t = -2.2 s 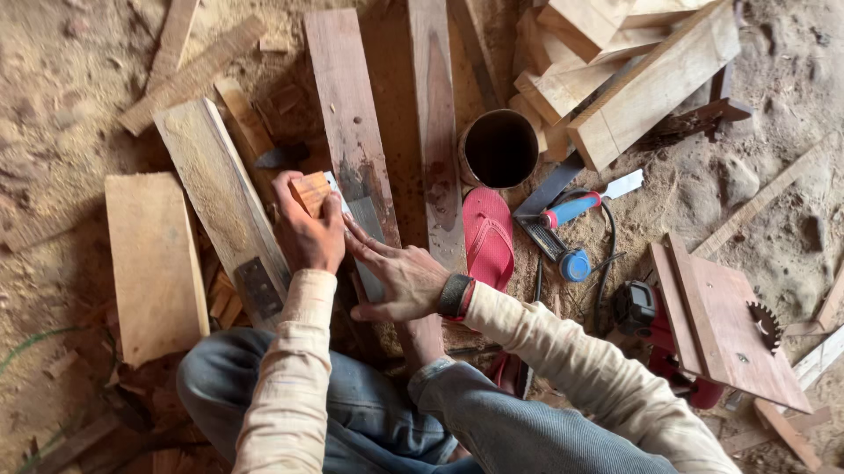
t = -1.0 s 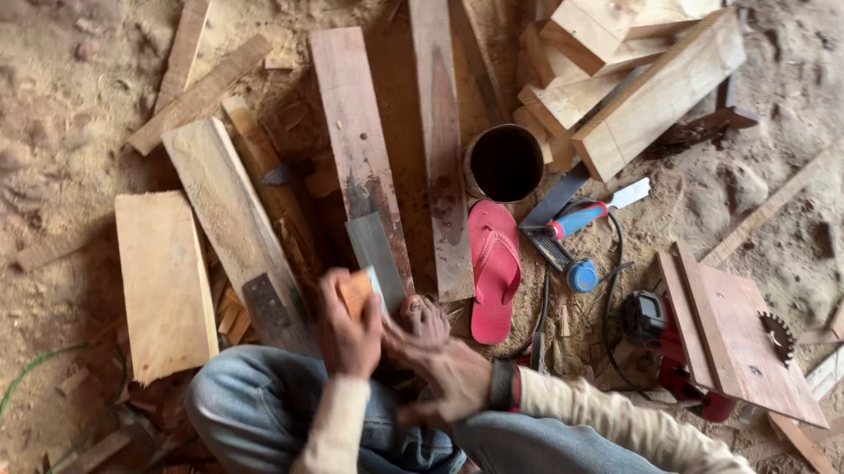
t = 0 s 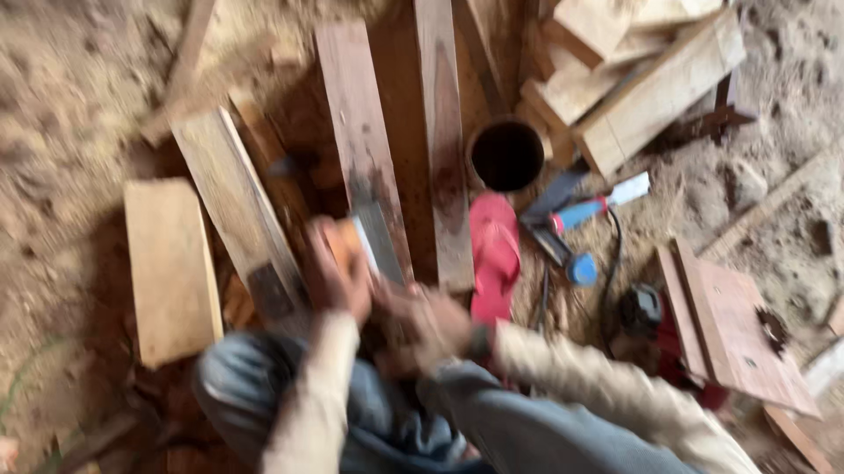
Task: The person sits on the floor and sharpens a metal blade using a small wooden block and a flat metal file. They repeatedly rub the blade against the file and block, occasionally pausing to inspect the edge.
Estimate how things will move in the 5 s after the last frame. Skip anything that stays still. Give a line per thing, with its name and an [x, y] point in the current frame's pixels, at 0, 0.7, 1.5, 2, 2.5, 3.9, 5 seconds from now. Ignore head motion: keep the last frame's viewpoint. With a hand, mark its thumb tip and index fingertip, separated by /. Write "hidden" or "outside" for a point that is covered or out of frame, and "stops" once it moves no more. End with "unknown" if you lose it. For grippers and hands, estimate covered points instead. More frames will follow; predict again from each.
wooden block holding a metal blade: [348, 245] [351, 258] [329, 212] [351, 240] [356, 283] [358, 286] [351, 253]
left hand: [362, 254]/[328, 224] [368, 264]/[328, 235] [346, 217]/[315, 199] [363, 242]/[332, 216] [372, 285]/[339, 261] [372, 288]/[344, 265] [365, 256]/[325, 226]
right hand: [388, 370]/[372, 280] [391, 387]/[371, 290] [371, 337]/[361, 245] [386, 364]/[375, 271] [406, 408]/[378, 317] [397, 418]/[378, 320] [383, 382]/[370, 286]

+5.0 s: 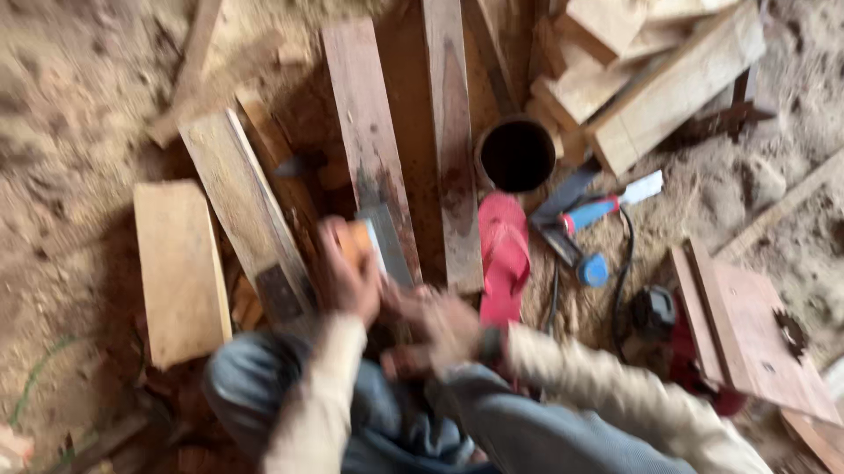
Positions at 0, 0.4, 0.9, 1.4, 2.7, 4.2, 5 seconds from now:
wooden block holding a metal blade: [357, 245] [369, 286] [362, 274] [357, 252] [363, 295] [356, 237] [374, 300]
left hand: [372, 249]/[333, 218] [382, 287]/[356, 268] [371, 273]/[342, 246] [371, 259]/[329, 229] [375, 287]/[347, 260] [367, 245]/[334, 214] [385, 298]/[359, 279]
right hand: [385, 371]/[376, 278] [406, 407]/[391, 315] [399, 399]/[381, 299] [398, 372]/[370, 298] [401, 411]/[379, 308] [388, 362]/[383, 274] [409, 430]/[390, 334]

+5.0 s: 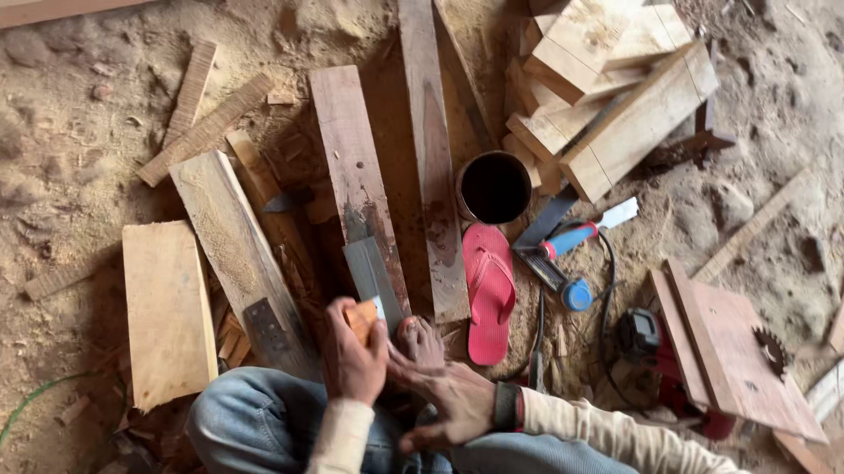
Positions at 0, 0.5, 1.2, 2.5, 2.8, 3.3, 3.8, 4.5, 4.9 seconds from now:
wooden block holding a metal blade: [365, 319] [360, 295] [356, 265] [345, 240] [360, 268] [346, 251] [343, 239] [312, 197] [330, 261]
left hand: [377, 316]/[349, 299] [371, 297]/[337, 272] [366, 262]/[329, 233] [362, 238]/[334, 216] [373, 275]/[343, 245] [361, 252]/[321, 221] [360, 242]/[317, 218] [313, 184]/[285, 171] [314, 240]/[301, 215]
right hand: [406, 448]/[383, 352] [398, 423]/[377, 330] [397, 386]/[384, 298] [378, 362]/[369, 275] [394, 396]/[378, 309] [388, 378]/[369, 301] [383, 364]/[374, 277] [371, 257]/[387, 173] [368, 267]/[360, 211]

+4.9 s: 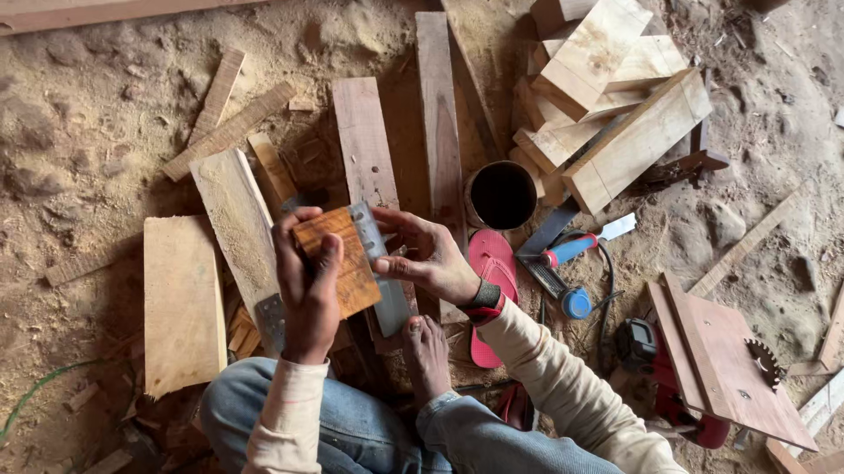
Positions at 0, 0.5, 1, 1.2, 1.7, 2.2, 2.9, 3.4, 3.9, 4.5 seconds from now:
wooden block holding a metal blade: [343, 259] [343, 266] [342, 280] [353, 287] [353, 283] [351, 302] [338, 243] [339, 244] [337, 234] [350, 283]
left hand: [330, 238]/[318, 215] [300, 259]/[277, 224] [342, 282]/[329, 277] [348, 280]/[331, 280] [370, 297]/[344, 262] [360, 301]/[335, 267] [346, 249]/[323, 218] [351, 246]/[326, 214] [347, 237]/[321, 206] [366, 292]/[339, 258]
right hand: [379, 267]/[371, 214] [381, 252]/[376, 244] [412, 236]/[404, 236] [397, 292]/[389, 262] [387, 338]/[371, 289] [380, 347]/[361, 297] [372, 307]/[361, 248] [370, 314]/[359, 255] [370, 320]/[359, 248] [389, 337]/[360, 301]

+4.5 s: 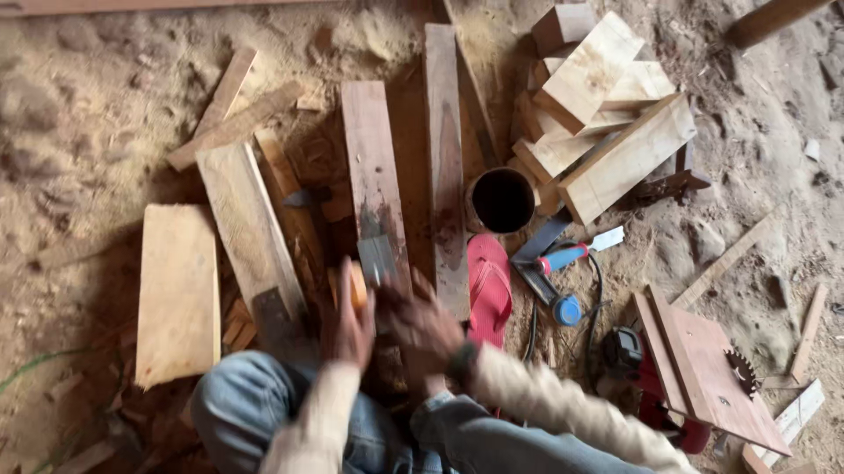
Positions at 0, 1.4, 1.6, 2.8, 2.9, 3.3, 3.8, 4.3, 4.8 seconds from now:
wooden block holding a metal blade: [357, 287] [357, 297] [358, 297] [368, 300] [368, 306] [363, 306] [362, 318] [367, 316] [361, 306]
left hand: [372, 297]/[347, 264] [368, 308]/[346, 277] [367, 298]/[346, 265] [379, 299]/[354, 268] [382, 316]/[357, 286] [376, 308]/[351, 277] [379, 319]/[353, 288] [382, 318]/[359, 287] [375, 308]/[352, 277]
right hand: [392, 342]/[367, 304] [395, 355]/[374, 315] [388, 342]/[376, 304] [396, 355]/[382, 300] [399, 347]/[380, 314] [396, 342]/[374, 313] [391, 379]/[374, 322] [399, 385]/[380, 315] [392, 384]/[374, 306]

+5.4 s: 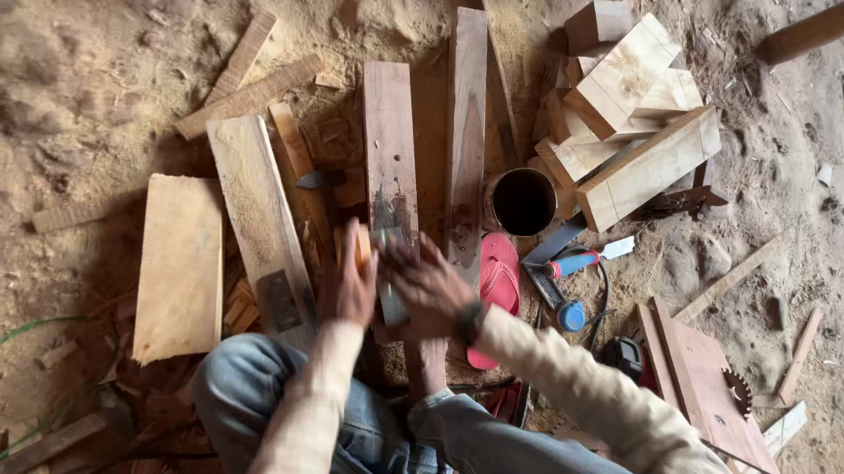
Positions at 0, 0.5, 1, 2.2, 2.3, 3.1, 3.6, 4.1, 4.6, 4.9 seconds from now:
wooden block holding a metal blade: [361, 248] [359, 237] [355, 224] [367, 324] [361, 282] [363, 312] [363, 323] [364, 321] [364, 313] [346, 230]
left hand: [374, 257]/[352, 224] [371, 242]/[349, 212] [369, 230]/[345, 197] [379, 320]/[357, 286] [373, 295]/[350, 260] [379, 315]/[355, 282] [380, 328]/[356, 294] [378, 320]/[353, 287] [378, 319]/[354, 288] [361, 231]/[336, 199]
right hand: [389, 335]/[387, 266] [391, 323]/[387, 254] [386, 313]/[383, 247] [398, 345]/[378, 314] [387, 354]/[380, 300] [405, 341]/[385, 329] [394, 375]/[379, 331] [398, 353]/[380, 327] [396, 367]/[385, 325] [380, 325]/[373, 250]

